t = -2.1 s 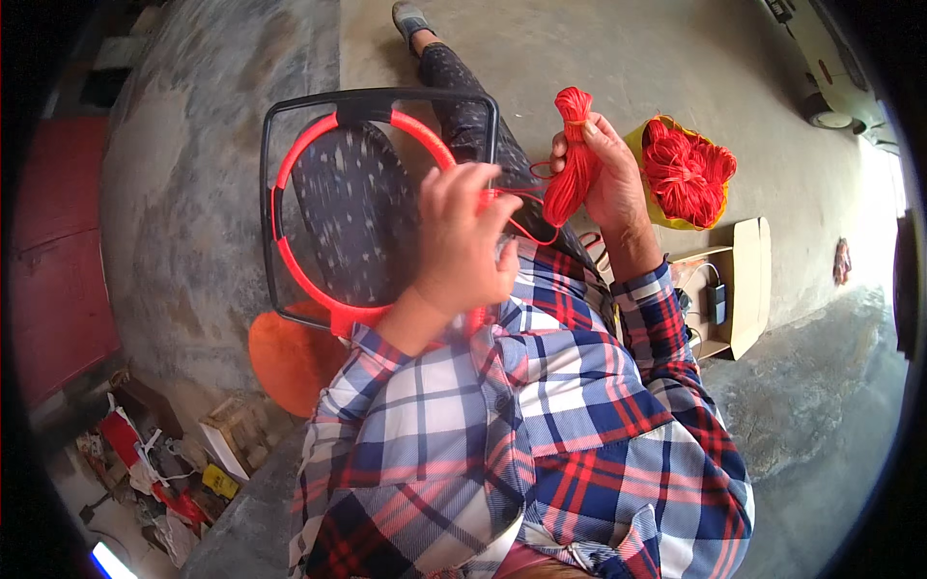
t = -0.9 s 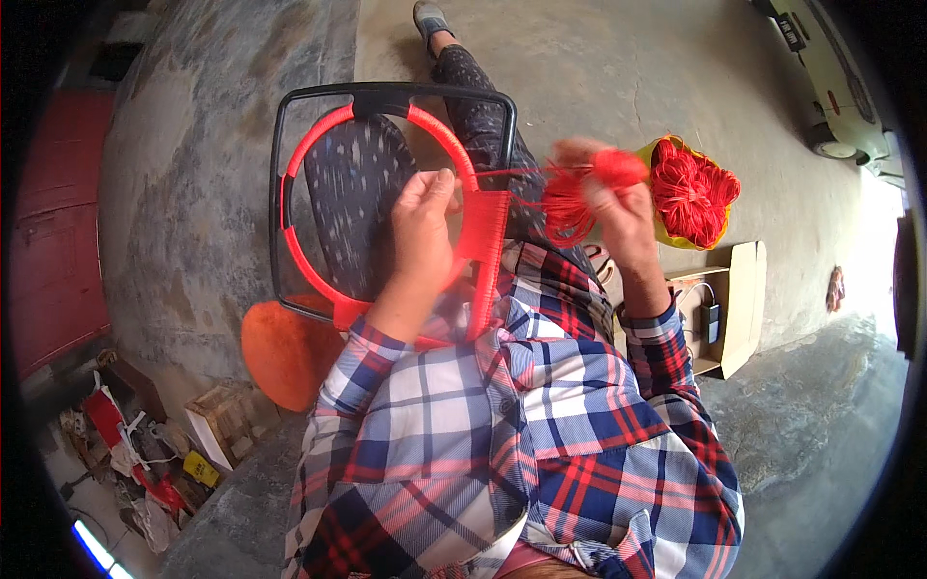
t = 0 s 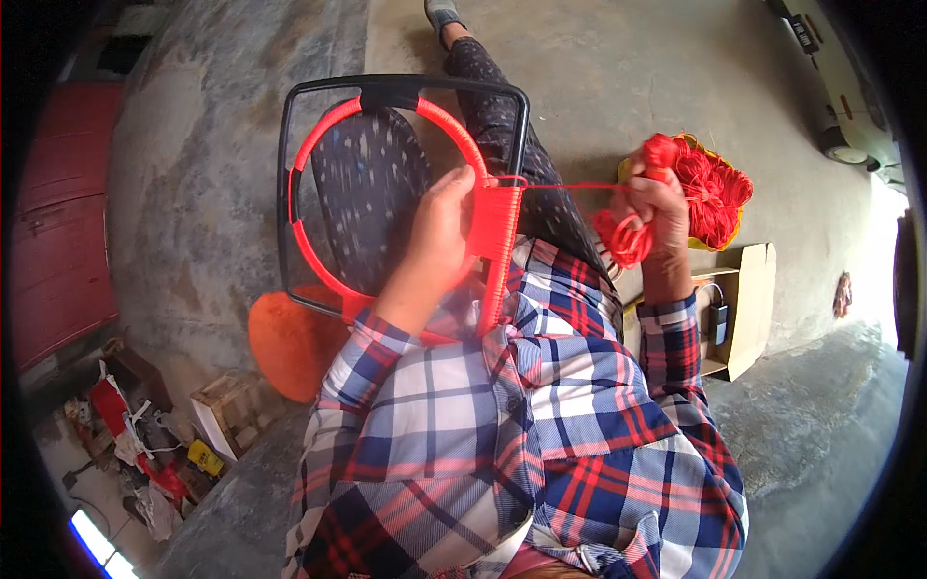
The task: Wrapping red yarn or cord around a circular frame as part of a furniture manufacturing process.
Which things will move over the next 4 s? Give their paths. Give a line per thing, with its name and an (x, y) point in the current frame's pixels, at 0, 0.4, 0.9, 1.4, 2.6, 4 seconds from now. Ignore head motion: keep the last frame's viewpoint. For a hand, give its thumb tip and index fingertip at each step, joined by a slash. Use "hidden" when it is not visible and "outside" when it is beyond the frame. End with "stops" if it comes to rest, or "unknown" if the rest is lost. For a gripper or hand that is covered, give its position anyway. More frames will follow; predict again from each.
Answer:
black metal frame with red-wrapped ring: (394, 206) (394, 205) (394, 205) (396, 205) (391, 210) (336, 231)
small bundle of red cord: (642, 203) (661, 230) (659, 232) (656, 229) (672, 211) (515, 133)
left hand: (460, 165)/(489, 176) (471, 187)/(492, 180) (476, 195)/(496, 183) (500, 204)/(509, 185) (490, 175)/(515, 193) (464, 182)/(469, 190)
right hand: (640, 182)/(636, 169) (670, 208)/(669, 191) (667, 213)/(664, 196) (666, 203)/(664, 186) (670, 188)/(662, 181) (546, 121)/(541, 106)

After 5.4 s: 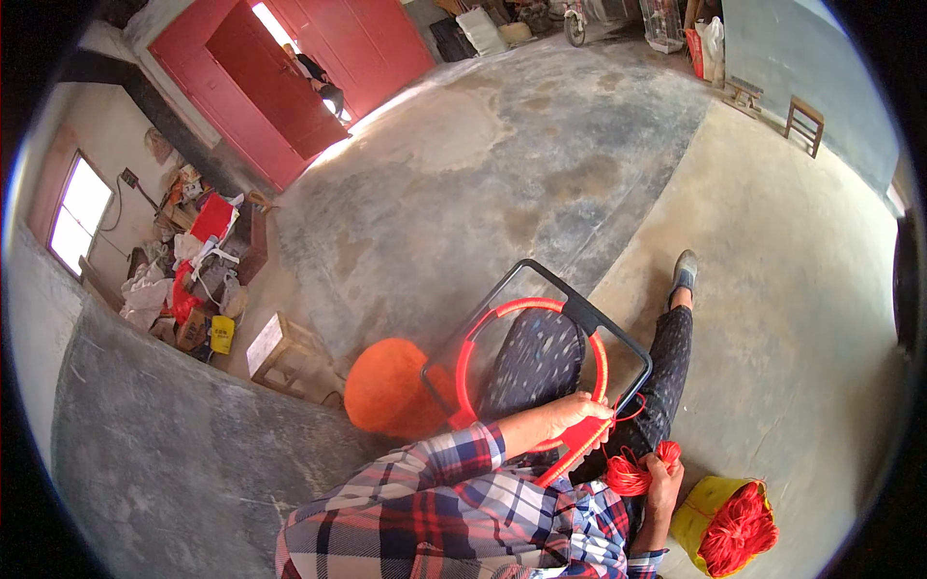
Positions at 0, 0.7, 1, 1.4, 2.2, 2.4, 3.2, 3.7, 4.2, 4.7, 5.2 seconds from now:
black metal frame with red-wrapped ring: (532, 376) (534, 375) (534, 376) (536, 375) (540, 374) (546, 380) (547, 381) (552, 384) (550, 375) stops
small bundle of red cord: (639, 468) (641, 467) (642, 468) (643, 466) (711, 500) (665, 464) (659, 464) (674, 414) (647, 369) (665, 431) (700, 473)
left hand: (612, 410)/(607, 421) (614, 409)/(609, 420) (616, 410)/(610, 421) (617, 408)/(612, 420) (608, 404)/(607, 410) (611, 410)/(609, 413) (609, 413)/(613, 414) (604, 399)/(617, 364) (609, 392)/(622, 400) (628, 417)/(625, 424) (629, 415)/(628, 424)
right hand: (651, 457)/(649, 458) (653, 457)/(651, 458) (655, 457)/(651, 459) (656, 455)/(652, 457) (741, 473)/(728, 487) (677, 442)/(672, 437) (671, 442)/(672, 446) (627, 402)/(635, 386) (629, 419)/(648, 398) (698, 435)/(697, 428) (719, 444)/(723, 432)

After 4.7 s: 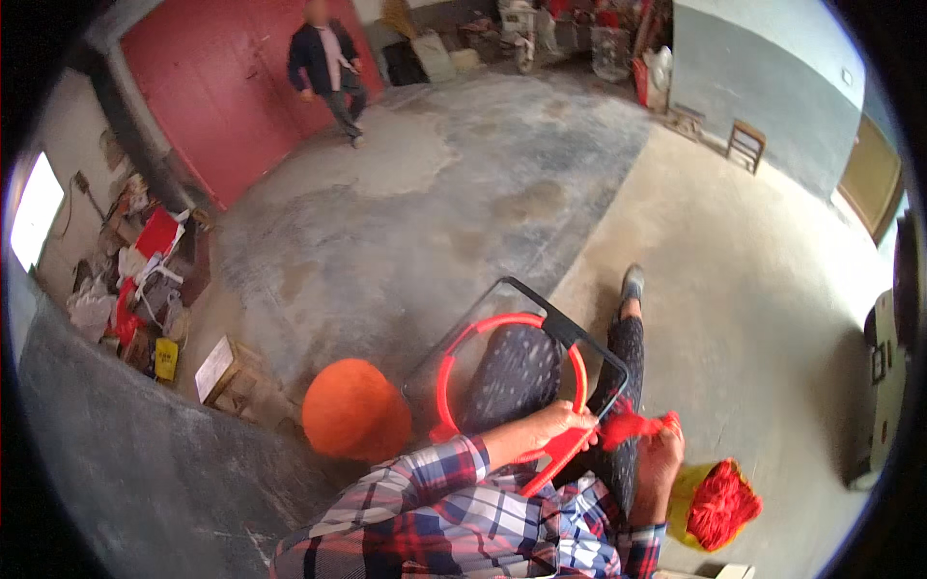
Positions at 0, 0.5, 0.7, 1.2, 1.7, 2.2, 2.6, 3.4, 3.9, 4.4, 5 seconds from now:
small bundle of red cord: (634, 427) (676, 460) (612, 449) (631, 490) (614, 486) (612, 417) (633, 388) (638, 515) (648, 441) (615, 404) (620, 400)
left hand: (597, 418)/(594, 426) (597, 417)/(596, 426) (597, 417)/(597, 426) (597, 415)/(596, 423) (594, 415)/(591, 423) (598, 423)/(596, 429) (597, 424)/(597, 429) (577, 397)/(583, 404) (583, 417)/(589, 413) (582, 408)/(596, 386) (585, 408)/(593, 406)
right hand: (668, 426)/(666, 420) (690, 430)/(692, 419) (615, 432)/(618, 419) (632, 474)/(638, 467) (609, 481)/(608, 461) (608, 415)/(642, 361) (630, 395)/(639, 382) (645, 488)/(648, 496) (663, 421)/(658, 405) (618, 395)/(628, 384) (633, 425)/(635, 415)

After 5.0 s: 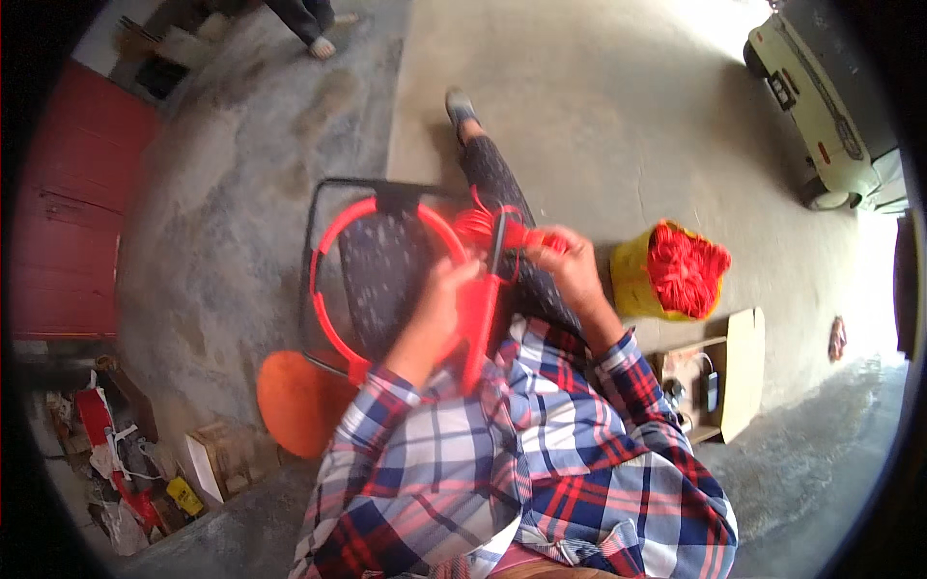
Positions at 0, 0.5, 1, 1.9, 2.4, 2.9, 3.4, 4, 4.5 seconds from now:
small bundle of red cord: (504, 233) (634, 297) (536, 294) (700, 281) (525, 289) (522, 212) (683, 309) (555, 319) (564, 246)
left hand: (472, 262)/(481, 254) (490, 273)/(490, 282) (481, 271)/(486, 273) (484, 272)/(490, 282) (485, 276)/(486, 285) (496, 282)/(501, 286) (482, 272)/(478, 277) (478, 269)/(479, 273) (484, 273)/(489, 270)
right hand: (534, 250)/(530, 239) (679, 297)/(646, 264) (513, 289)/(518, 279) (728, 254)/(719, 264) (514, 307)/(508, 263) (520, 227)/(525, 199) (689, 279)/(684, 286) (532, 312)/(541, 318) (555, 231)/(555, 221)

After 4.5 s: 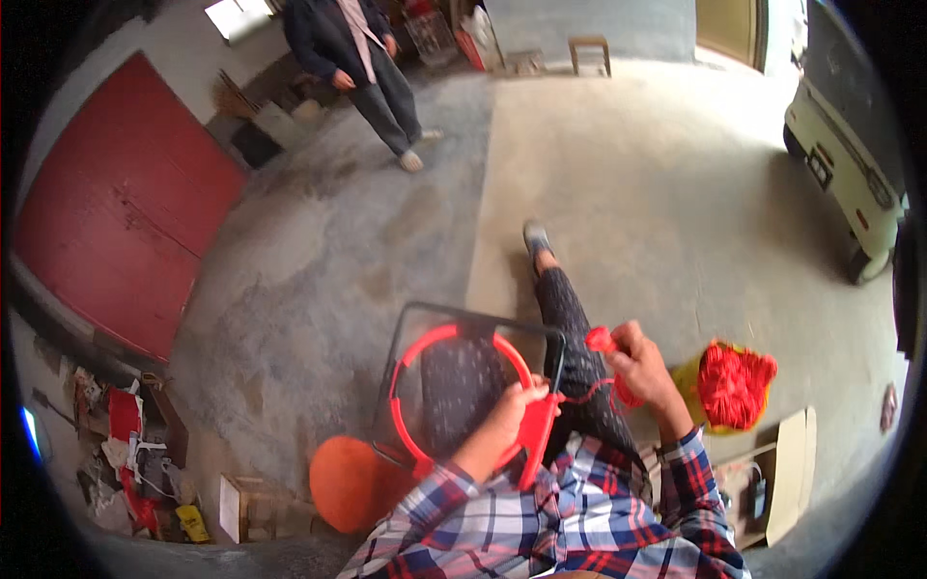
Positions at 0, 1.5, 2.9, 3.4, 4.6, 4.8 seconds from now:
small bundle of red cord: (616, 365) (681, 402) (676, 384) (582, 403) (659, 445) (664, 429)
left hand: (544, 390)/(548, 386) (543, 384)/(547, 389) (546, 380)/(553, 386) (549, 392)/(553, 397) (531, 375)/(540, 379) (533, 380)/(542, 382)
right hand: (607, 352)/(609, 342) (709, 362)/(679, 369) (672, 361)/(671, 357) (565, 399)/(562, 357) (660, 411)/(659, 425) (676, 394)/(666, 404)

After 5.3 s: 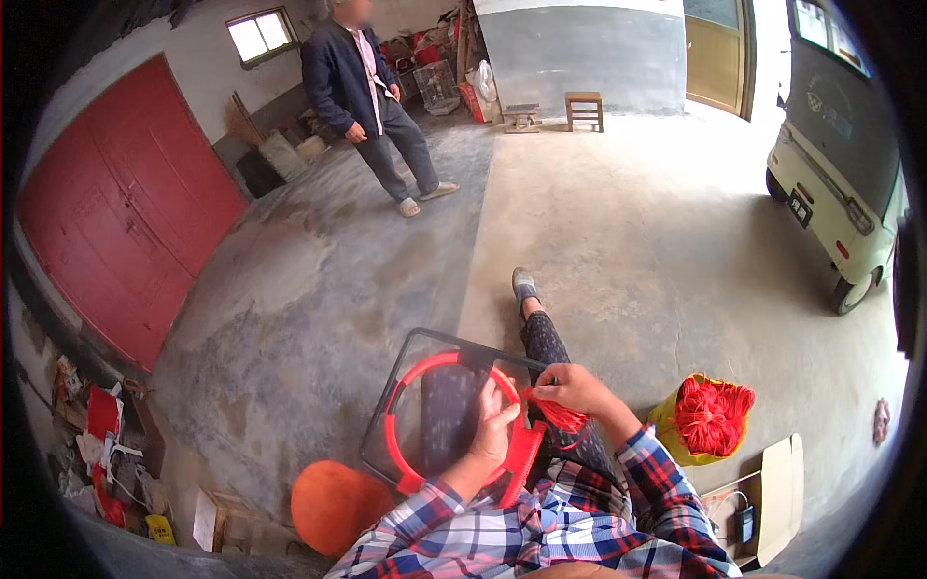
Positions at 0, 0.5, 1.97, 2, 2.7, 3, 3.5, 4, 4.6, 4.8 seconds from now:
small bundle of red cord: (556, 410) (522, 390) (588, 422) (583, 424) (727, 408) (569, 464) (551, 385) (684, 435) (670, 446) (575, 429)
left hand: (514, 403)/(505, 377) (512, 402)/(531, 393) (535, 414)/(541, 419) (534, 412)/(540, 418) (523, 413)/(527, 418) (526, 417)/(523, 419) (539, 421)/(543, 428) (514, 404)/(523, 411) (511, 395)/(527, 403) (520, 397)/(537, 410)
right hand: (536, 389)/(542, 385) (554, 410)/(556, 398) (567, 418)/(568, 414) (563, 425)/(563, 421) (755, 369)/(749, 372) (562, 456)/(556, 432) (551, 383)/(555, 364) (700, 407)/(684, 418) (656, 437)/(659, 442) (563, 420)/(565, 428)

